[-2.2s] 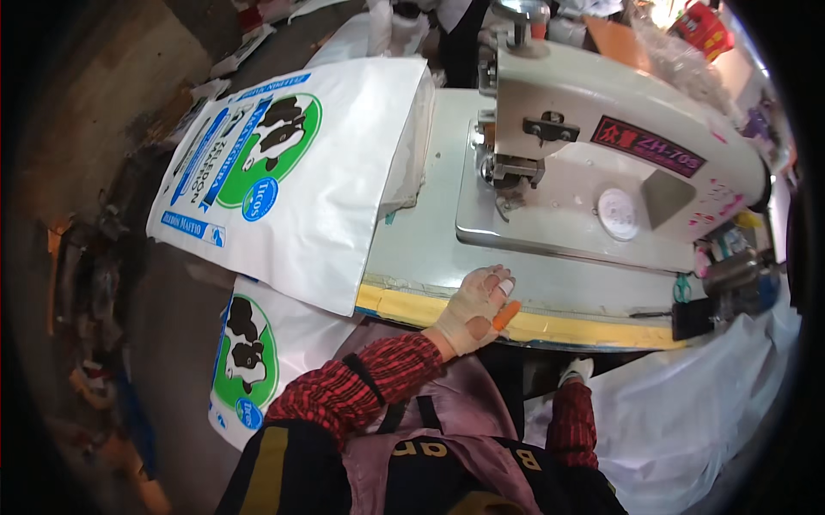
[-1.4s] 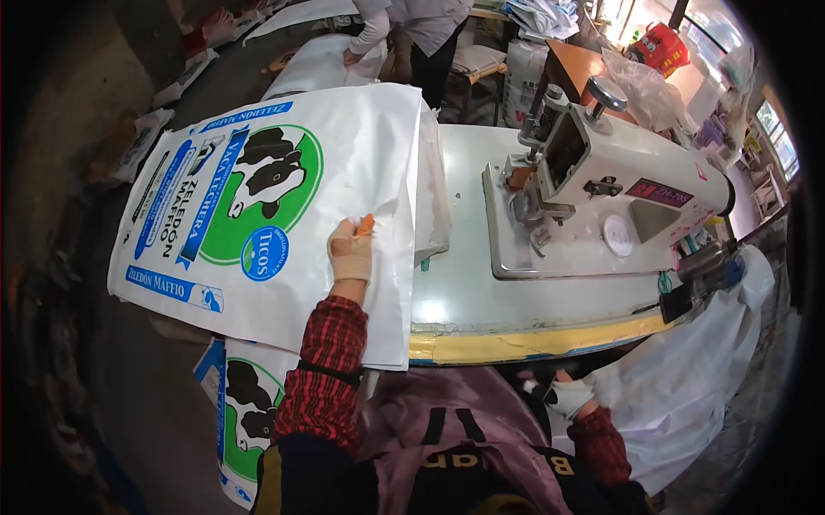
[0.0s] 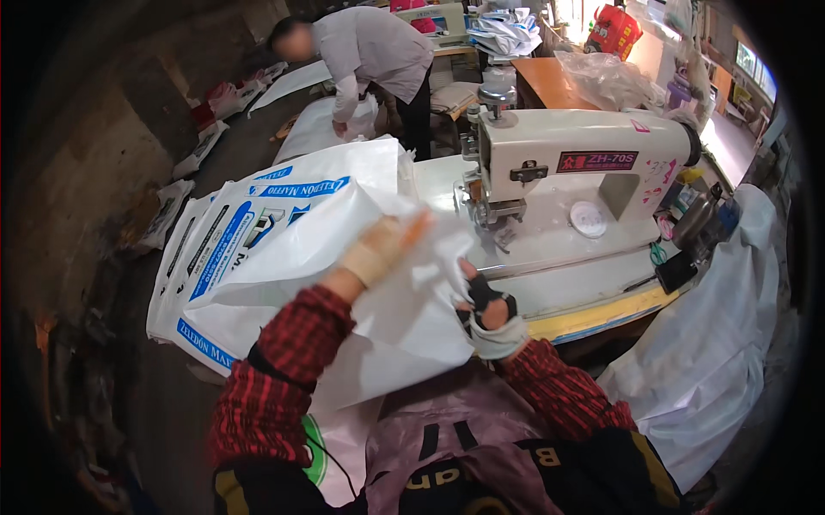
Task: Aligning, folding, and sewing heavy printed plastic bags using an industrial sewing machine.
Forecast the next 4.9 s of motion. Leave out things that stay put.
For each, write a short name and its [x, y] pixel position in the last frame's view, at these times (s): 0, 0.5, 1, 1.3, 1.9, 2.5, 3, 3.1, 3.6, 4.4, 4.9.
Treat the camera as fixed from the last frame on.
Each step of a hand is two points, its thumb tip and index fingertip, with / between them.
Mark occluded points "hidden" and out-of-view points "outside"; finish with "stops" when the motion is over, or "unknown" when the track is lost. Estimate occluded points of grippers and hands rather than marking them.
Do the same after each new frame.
white plastic bag with cow print: [329, 277] [401, 247] [364, 281] [383, 240] [383, 270] [385, 266] [404, 274] [412, 264] [434, 243] [410, 269] [406, 280]
left hand: [405, 227]/[390, 207] [405, 134]/[405, 118] [476, 224]/[464, 223] [433, 238]/[430, 233] [454, 463]/[451, 441] [495, 430]/[494, 424] [495, 418]/[494, 414] [492, 408]/[492, 402] [422, 308]/[439, 277] [399, 328]/[381, 307] [398, 306]/[387, 295]
right hand: [468, 302]/[468, 264] [473, 341]/[469, 326] [516, 365]/[516, 340] [487, 323]/[490, 290] [483, 337]/[484, 305] [478, 318]/[482, 294] [486, 297]/[493, 268] [483, 292]/[491, 263] [493, 343]/[493, 305] [504, 310]/[503, 264] [513, 302]/[506, 265]

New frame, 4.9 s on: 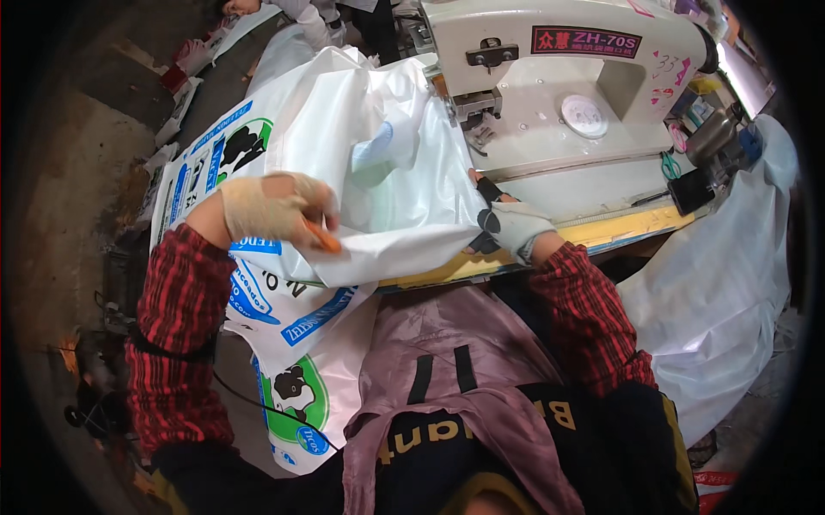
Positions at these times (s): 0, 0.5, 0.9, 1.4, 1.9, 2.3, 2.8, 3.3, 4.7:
white plastic bag with cow print: [342, 206] [314, 234] [365, 214] [339, 111] [189, 70] [173, 296] [209, 298] [240, 372] [291, 356]
left hand: [334, 239]/[324, 226] [385, 378]/[390, 366] [496, 390]/[495, 379] [470, 188]/[465, 185] [335, 168]/[321, 147] [275, 322]/[258, 320] [355, 387]/[353, 388] [228, 496]/[229, 477] [309, 380]/[300, 379]
right hand: [488, 218]/[478, 173] [486, 226]/[484, 205] [467, 250]/[464, 223] [494, 172]/[480, 164] [445, 122]/[435, 74] [471, 112]/[443, 88] outside [276, 149]/[276, 142] [375, 278]/[380, 270]

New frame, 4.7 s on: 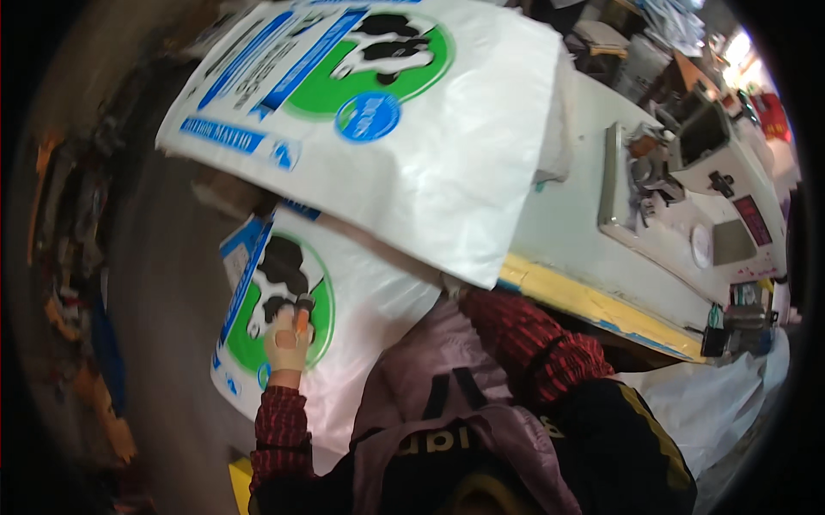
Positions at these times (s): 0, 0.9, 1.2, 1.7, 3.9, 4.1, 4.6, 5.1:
white plastic bag with cow print: [329, 309] [366, 397] stops
white plastic bag with cow print: [374, 103] [390, 123] [398, 120] [425, 156] [466, 122] [460, 126] [466, 150] [483, 118]
left hand: [310, 331]/[298, 325] [490, 180]/[484, 177] [462, 111]/[449, 71] [550, 3]/[538, 7] [583, 330]/[577, 309] [554, 351]/[555, 324] [553, 410]/[552, 402] [622, 301]/[616, 292]
right hand: [437, 256]/[443, 250] [562, 156]/[578, 156] [584, 171]/[592, 153] [607, 292]/[608, 270] [567, 310]/[584, 268] [575, 295]/[591, 254] [571, 289]/[587, 256] [577, 300]/[583, 279]

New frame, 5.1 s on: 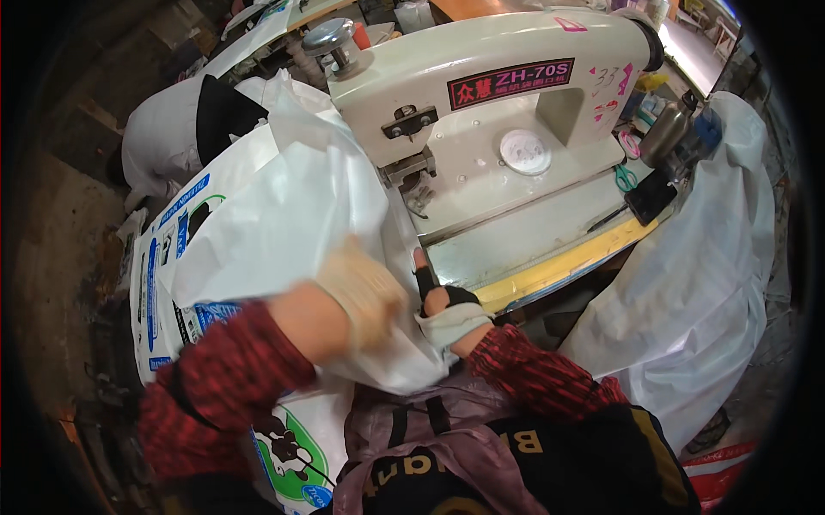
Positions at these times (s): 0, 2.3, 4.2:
white plastic bag with cow print: [290, 238] [201, 414] [301, 334]
left hand: [382, 333]/[376, 328] outside/[162, 513] [363, 339]/[361, 341]
right hand: [429, 317]/[429, 294] [356, 98]/[341, 77] [385, 254]/[390, 249]

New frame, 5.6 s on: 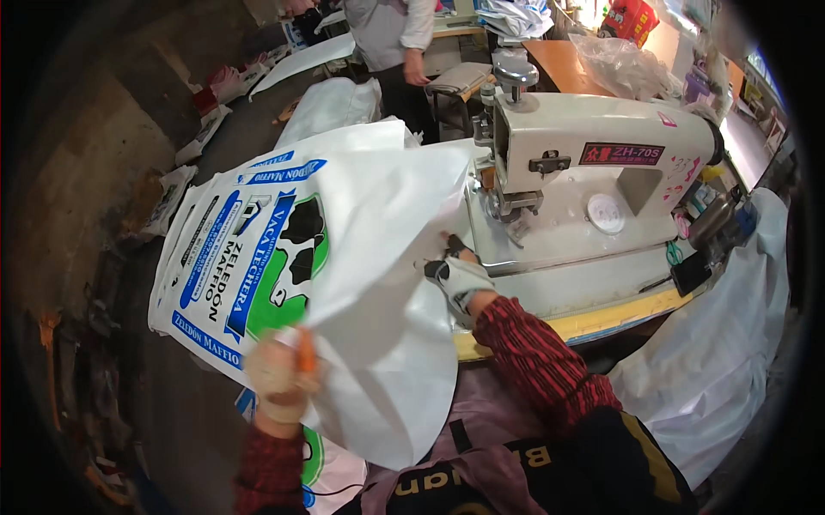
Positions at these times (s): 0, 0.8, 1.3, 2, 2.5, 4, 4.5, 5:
white plastic bag with cow print: [316, 270] [303, 275] [359, 272] [351, 257] [365, 259] [375, 272] stops
left hand: [298, 330]/[290, 330] [381, 261]/[378, 245] [361, 114]/[357, 90] [434, 201]/[425, 194] [462, 405]/[433, 395] [508, 421]/[503, 416] [497, 419]/[501, 407] [474, 464]/[471, 455]
right hand: [427, 268]/[444, 242] [457, 322]/[458, 273] [477, 328]/[475, 320] [497, 373]/[497, 367] [492, 323]/[496, 289] [483, 344]/[497, 302] [478, 309]/[487, 267] [502, 332]/[497, 292]

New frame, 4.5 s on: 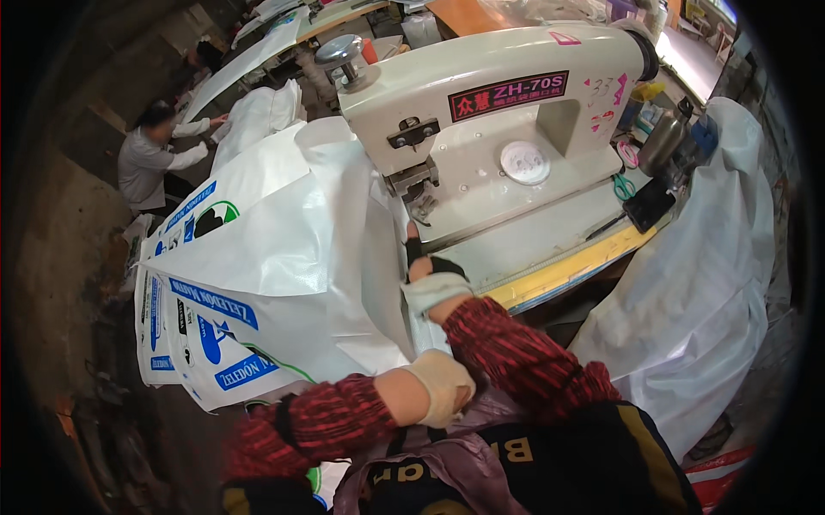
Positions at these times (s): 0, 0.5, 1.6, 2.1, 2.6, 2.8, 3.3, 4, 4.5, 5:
white plastic bag with cow print: [297, 283] [290, 290] [217, 240] [146, 344] [172, 439] [203, 464] [281, 466] [300, 446] [248, 430] [248, 430]
white plastic bag with cow print: [219, 206] [219, 206] [219, 206] [219, 206] [219, 206] [219, 206] [219, 206] [219, 206] [219, 206] [224, 279]
left hand: [440, 411]/[443, 397] [385, 475]/[383, 466] [230, 276]/[230, 264] [245, 376]/[255, 374] outside/[171, 512] outside outside [398, 501]/[388, 500] [291, 282]/[267, 267] [286, 262]/[286, 281]
right hand: [409, 295]/[410, 249] [439, 314]/[427, 273] [349, 225]/[321, 167] [434, 64]/[409, 38] [310, 105]/[302, 91] [275, 299]/[263, 283] [369, 365]/[369, 356] [351, 352]/[354, 341] [365, 366]/[363, 354] [345, 306]/[348, 284]

